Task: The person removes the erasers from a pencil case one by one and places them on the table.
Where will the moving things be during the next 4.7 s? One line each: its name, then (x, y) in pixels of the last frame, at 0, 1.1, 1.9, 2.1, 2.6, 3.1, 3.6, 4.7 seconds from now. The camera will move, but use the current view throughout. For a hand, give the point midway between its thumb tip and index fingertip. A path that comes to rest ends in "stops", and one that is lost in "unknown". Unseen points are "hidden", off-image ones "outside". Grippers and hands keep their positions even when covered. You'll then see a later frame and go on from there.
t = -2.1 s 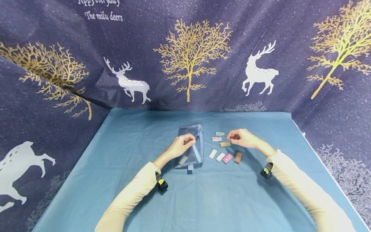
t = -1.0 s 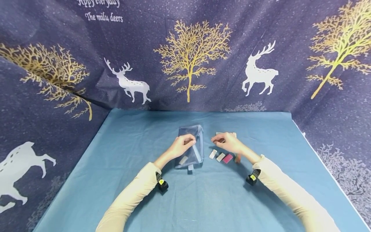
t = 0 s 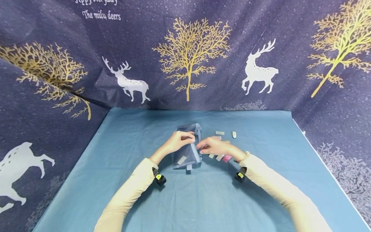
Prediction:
white rectangular eraser: (181, 160) (181, 160) (183, 160) (186, 159) (189, 157) (191, 155) (196, 152) (200, 150)
right hand: (197, 152) (186, 157) (186, 160) (189, 157) (195, 156) (195, 154) (199, 153) (203, 150)

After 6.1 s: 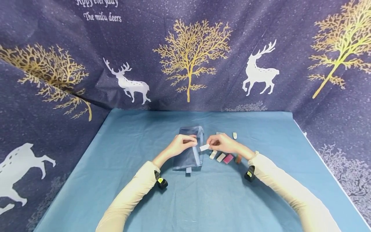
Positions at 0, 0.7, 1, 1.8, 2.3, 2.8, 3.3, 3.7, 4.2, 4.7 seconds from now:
white rectangular eraser: (204, 148) (208, 146) (210, 145) (214, 145) (217, 144) (219, 142) (220, 143) (221, 142) (223, 140) (226, 139)
right hand: (207, 147) (210, 145) (212, 144) (216, 143) (219, 142) (221, 141) (222, 142) (223, 141) (226, 139) (229, 138)

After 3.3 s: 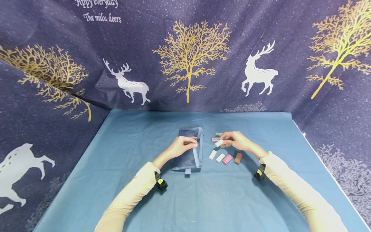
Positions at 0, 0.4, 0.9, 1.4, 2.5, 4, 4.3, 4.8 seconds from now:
white rectangular eraser: (219, 143) (220, 142) (223, 141) (226, 140) (231, 139) (239, 139) stops
right hand: (221, 142) (222, 142) (225, 140) (228, 139) (234, 138) (242, 139) stops

